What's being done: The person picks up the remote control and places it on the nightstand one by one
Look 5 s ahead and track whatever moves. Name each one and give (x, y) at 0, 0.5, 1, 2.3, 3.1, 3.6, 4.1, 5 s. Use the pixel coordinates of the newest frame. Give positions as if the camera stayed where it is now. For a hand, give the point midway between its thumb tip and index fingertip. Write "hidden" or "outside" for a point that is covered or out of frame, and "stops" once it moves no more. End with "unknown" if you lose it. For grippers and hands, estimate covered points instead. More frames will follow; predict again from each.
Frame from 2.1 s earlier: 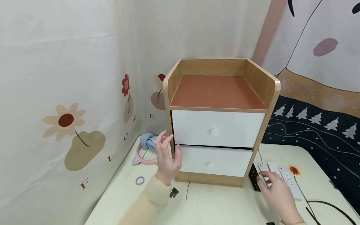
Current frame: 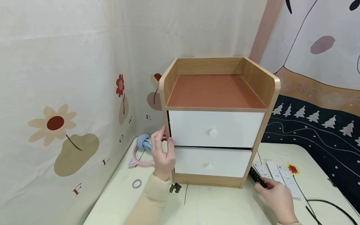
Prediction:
black remote control: (258, 178) (265, 165) (280, 148) (226, 111) (206, 97) (202, 92) (196, 89) (186, 86)
right hand: (254, 182) (267, 173) (284, 169) (238, 132) (212, 106) (203, 100) (195, 96) (185, 92)

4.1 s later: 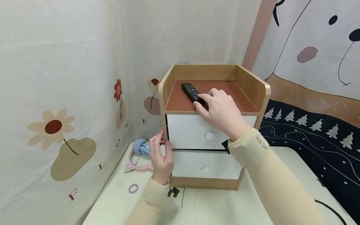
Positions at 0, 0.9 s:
black remote control: (193, 94) (183, 91)
right hand: (192, 101) (182, 97)

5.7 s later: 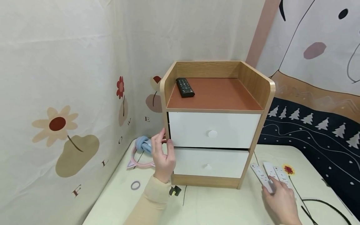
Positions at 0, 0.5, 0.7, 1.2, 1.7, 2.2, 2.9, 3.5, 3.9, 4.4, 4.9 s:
white remote with red button: (262, 178) (262, 178) (263, 178) (264, 179) (263, 178) (263, 178) (262, 164) (272, 149) (280, 142) (268, 140) (243, 125)
right hand: (263, 183) (263, 185) (264, 186) (262, 187) (261, 188) (261, 186) (260, 177) (269, 165) (277, 163) (268, 160) (246, 144)

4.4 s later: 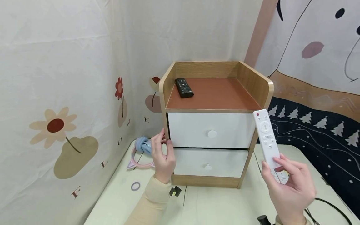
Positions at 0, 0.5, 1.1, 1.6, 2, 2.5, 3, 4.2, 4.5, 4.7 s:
white remote with red button: (267, 139) (242, 124) (221, 110) (215, 98) (214, 98) (209, 95) (205, 91) (197, 86) stops
right hand: (267, 159) (245, 144) (224, 126) (217, 114) (215, 108) (209, 105) (204, 100) (197, 93) stops

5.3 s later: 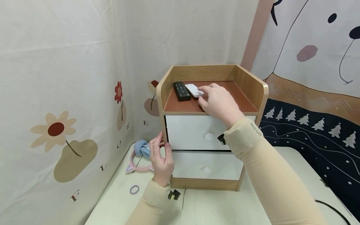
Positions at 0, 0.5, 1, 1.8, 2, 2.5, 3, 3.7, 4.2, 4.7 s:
right hand: (195, 94) (196, 94) (198, 97) (219, 115) (230, 129) (252, 147) (264, 164) (268, 172) (268, 175) (269, 183)

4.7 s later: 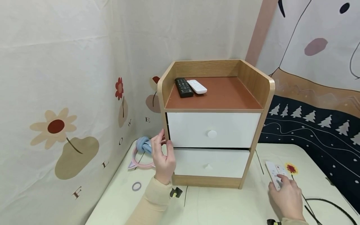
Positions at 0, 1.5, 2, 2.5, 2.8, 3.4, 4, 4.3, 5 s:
white remote control: (273, 175) (273, 175) (273, 175) (272, 175) (270, 176) (266, 174) (268, 160) (273, 153) (284, 140)
right hand: (272, 181) (270, 184) (270, 185) (270, 185) (268, 183) (264, 181) (267, 171) (273, 164) (284, 161)

